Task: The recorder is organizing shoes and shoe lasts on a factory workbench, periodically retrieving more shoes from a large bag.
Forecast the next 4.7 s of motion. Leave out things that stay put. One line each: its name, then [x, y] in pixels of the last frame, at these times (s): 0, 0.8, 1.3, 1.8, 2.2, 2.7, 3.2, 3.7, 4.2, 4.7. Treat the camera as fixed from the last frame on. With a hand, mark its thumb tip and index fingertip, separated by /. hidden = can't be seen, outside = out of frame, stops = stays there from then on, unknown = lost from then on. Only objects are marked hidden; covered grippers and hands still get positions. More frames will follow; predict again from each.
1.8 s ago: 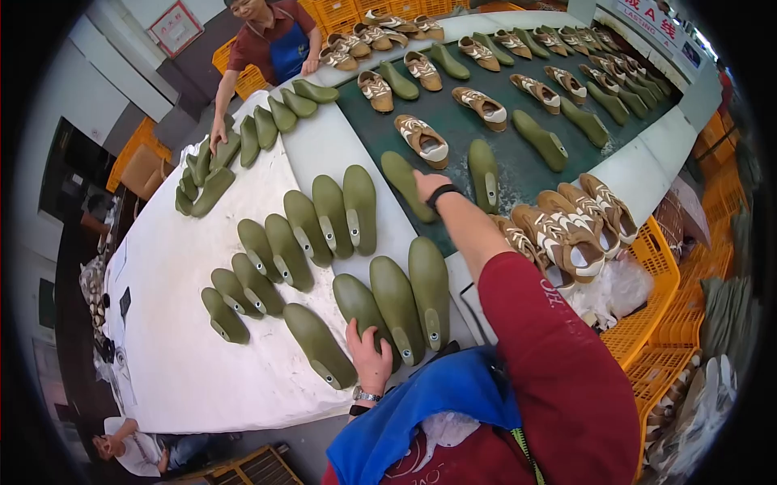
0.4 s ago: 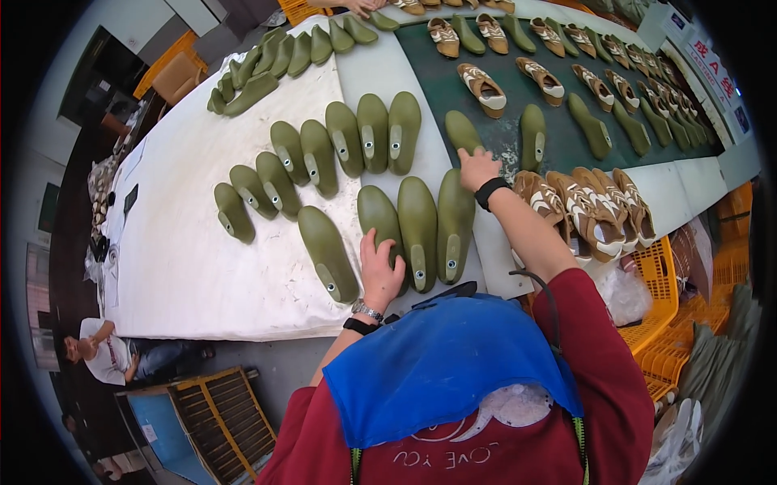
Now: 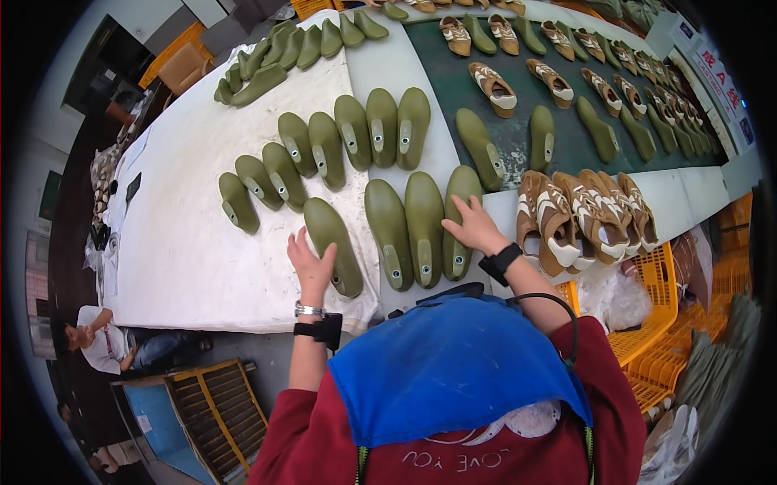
brown and white sneaker: [555, 224] [555, 224] [554, 222] [546, 216] [553, 206] [471, 269] [466, 279] [498, 184] [459, 102] [453, 111]
green shoe last: [333, 246] [351, 238] [358, 243] [355, 237] stops
left hand: [329, 245]/[307, 227] [391, 254]/[375, 230] [389, 253]/[372, 232] [388, 253]/[374, 233] [383, 254]/[370, 234] [409, 250]/[422, 223] [389, 239]/[400, 247] [301, 280]/[283, 281] unknown
right hand: [446, 225]/[456, 196] [435, 230]/[444, 204] [539, 250]/[548, 237] [541, 253]/[549, 249] [565, 251]/[569, 252] [540, 275]/[537, 281] [533, 280]/[518, 270] [542, 210]/[535, 197] [464, 114]/[465, 105] [457, 129]/[456, 125]

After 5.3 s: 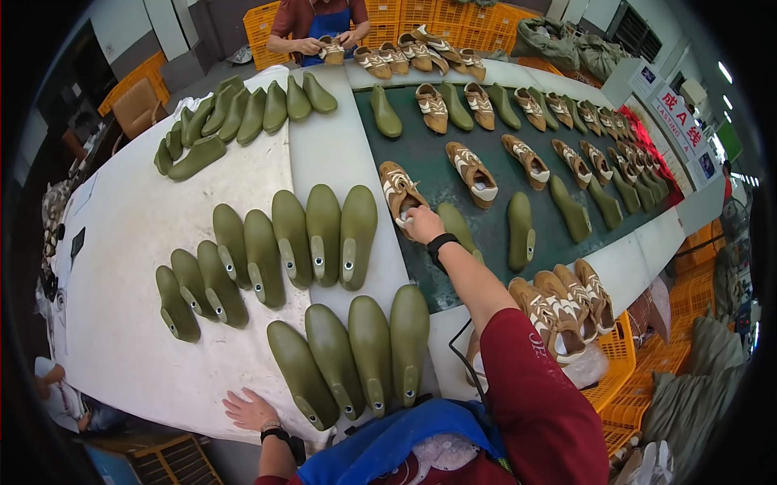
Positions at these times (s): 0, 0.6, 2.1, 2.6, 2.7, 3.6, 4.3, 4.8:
brown and white sneaker: [403, 198] [403, 207] [422, 316] [455, 253] [450, 240] [405, 202] [413, 202] [413, 202]
left hand: [244, 391]/[228, 395] [244, 392]/[225, 396] [376, 299]/[385, 293] [260, 310]/[251, 290] [225, 349]/[213, 337] [233, 392]/[218, 396] stops
right hand: [407, 221]/[408, 216] [407, 205]/[405, 197] [400, 297]/[393, 286] [463, 226]/[458, 217] [456, 218]/[450, 211] [431, 227]/[422, 208] [473, 251]/[479, 240] [471, 243]/[476, 230]

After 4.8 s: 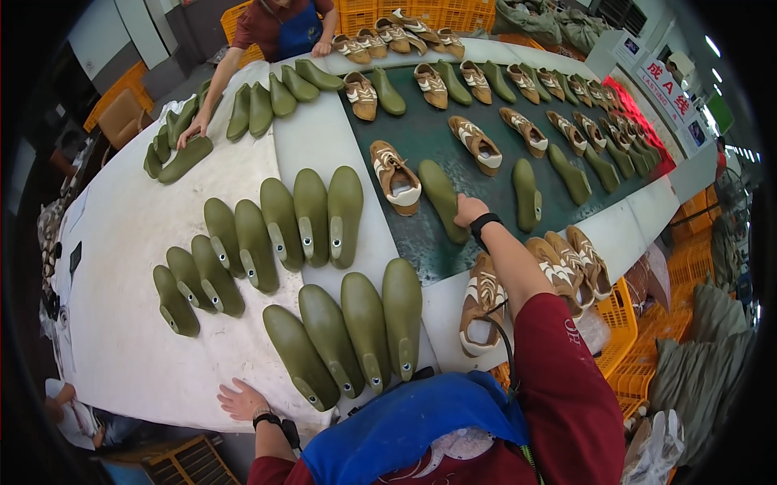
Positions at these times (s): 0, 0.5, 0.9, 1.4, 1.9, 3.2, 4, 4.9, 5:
green shoe last: [443, 200] [446, 192] [471, 195] stops
green shoe last: [176, 301] [176, 301] [176, 301] [176, 301] [176, 301] [176, 301] [176, 301] [189, 292] [199, 288]
green shoe last: [191, 279] [191, 279] [191, 279] [191, 279] [191, 279] [191, 279] [189, 270] [215, 268] [215, 268]
green shoe last: [223, 238] [223, 238] [223, 238] [223, 238] [223, 238] [249, 232] [255, 227] stops
green shoe last: [256, 245] [256, 245] [256, 245] [256, 245] [256, 245] [277, 225] [284, 221] stops
green shoe last: [280, 224] [280, 224] [280, 224] [280, 224] [280, 224] [304, 203] [309, 200] stops
green shoe last: [311, 217] [311, 217] [311, 217] [311, 217] [311, 217] [335, 200] stops
green shoe last: [344, 216] [344, 216] [344, 216] [344, 216] [344, 216] [375, 203] [387, 203] [377, 202] [375, 202]
left hand: [234, 380]/[220, 388] [238, 373]/[223, 381] [256, 367]/[237, 369] [319, 360]/[292, 337] [274, 290]/[247, 269] [266, 245]/[243, 233] [205, 265]/[178, 252] [191, 300]/[174, 292] [203, 296]/[183, 289]
right hand: [458, 216]/[463, 202] [437, 236]/[437, 210] [399, 314]/[399, 285] [390, 320]/[391, 290] [369, 285]/[374, 246] [366, 220]/[360, 188] [374, 219]/[370, 191] [362, 218]/[359, 198] [360, 219]/[356, 197]

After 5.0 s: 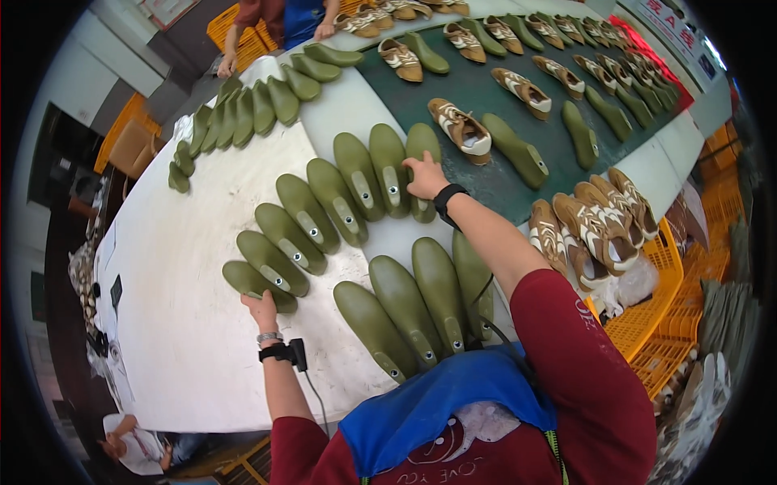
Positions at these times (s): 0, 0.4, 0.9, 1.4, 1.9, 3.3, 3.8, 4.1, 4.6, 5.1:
brown and white sneaker: [546, 236] [546, 236] [546, 236] [546, 236] [546, 236] [546, 236] [546, 236] [546, 236] [546, 236] [540, 252]
green shoe last: [424, 169] [441, 165] [451, 187] [462, 181] [462, 181] [462, 181] [467, 180] [465, 181] [472, 182] [502, 195]
left hand: [264, 293]/[240, 291] [301, 351]/[285, 347] [310, 358]/[292, 355] [312, 350]/[292, 349] [387, 328]/[362, 315] [403, 324]/[382, 313] [398, 323]/[380, 313] [397, 328]/[379, 317] [394, 327]/[375, 318] [390, 326]/[373, 316]
right hand: [413, 186]/[405, 166] [452, 179]/[440, 152] [468, 212]/[453, 183] [473, 255]/[474, 226] [460, 294]/[458, 254] [448, 295]/[451, 261] [496, 207]/[495, 194] [489, 203]/[489, 192] [484, 208]/[482, 198] [528, 303]/[535, 296]

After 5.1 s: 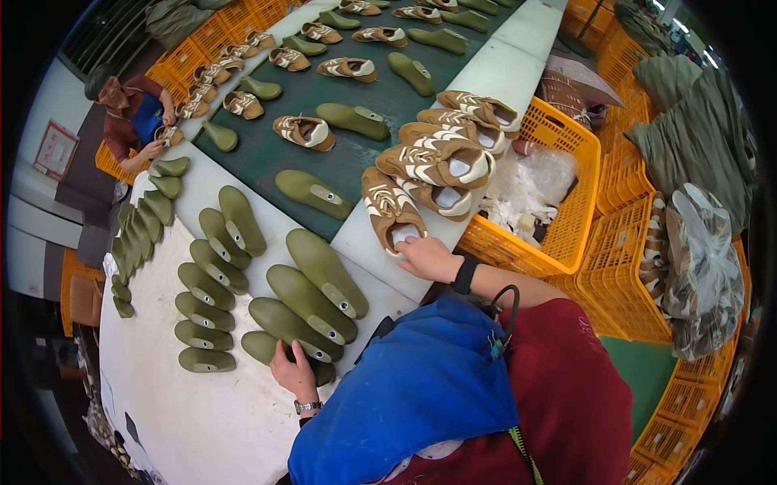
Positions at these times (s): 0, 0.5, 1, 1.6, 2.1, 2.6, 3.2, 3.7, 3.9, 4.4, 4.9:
brown and white sneaker: [392, 212] [340, 297] [352, 319] [344, 240] [313, 207] [269, 179] [261, 174] [264, 176] [264, 175] [268, 169] [268, 169]
left hand: [295, 344]/[281, 342] [277, 334]/[244, 316] [266, 341]/[279, 345] [295, 340]/[286, 342] [294, 344]/[291, 347] [296, 350]/[295, 351] [296, 352]/[295, 352] [297, 354]/[295, 354] [297, 352]/[295, 353] [292, 346]/[289, 345] [299, 349]/[275, 348]
right hand: [400, 265]/[405, 255] [382, 293]/[390, 293] [384, 261]/[389, 285] [370, 266]/[381, 256] [331, 213]/[332, 211] [277, 188]/[279, 180] [288, 181]/[275, 174] [279, 188]/[275, 186] [282, 188]/[271, 182] [335, 299]/[321, 278] [336, 292]/[320, 257]

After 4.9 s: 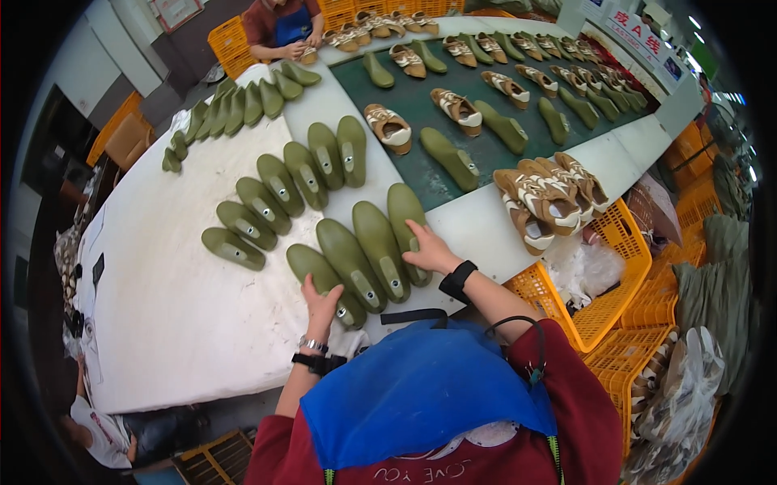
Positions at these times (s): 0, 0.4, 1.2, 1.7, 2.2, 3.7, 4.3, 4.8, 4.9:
left hand: [339, 287]/[312, 274] [344, 280]/[316, 269] [371, 282]/[366, 259] [382, 289]/[384, 262] [385, 284]/[389, 259] outside [701, 408]/[703, 398] [736, 325]/[734, 321] [740, 314]/[739, 310]
right hand: [406, 255]/[409, 219] [410, 249]/[414, 219] [410, 284]/[425, 251] [446, 433]/[450, 432] [450, 483]/[450, 478] outside [663, 467]/[664, 463] [681, 437]/[679, 438] [706, 404]/[705, 406]

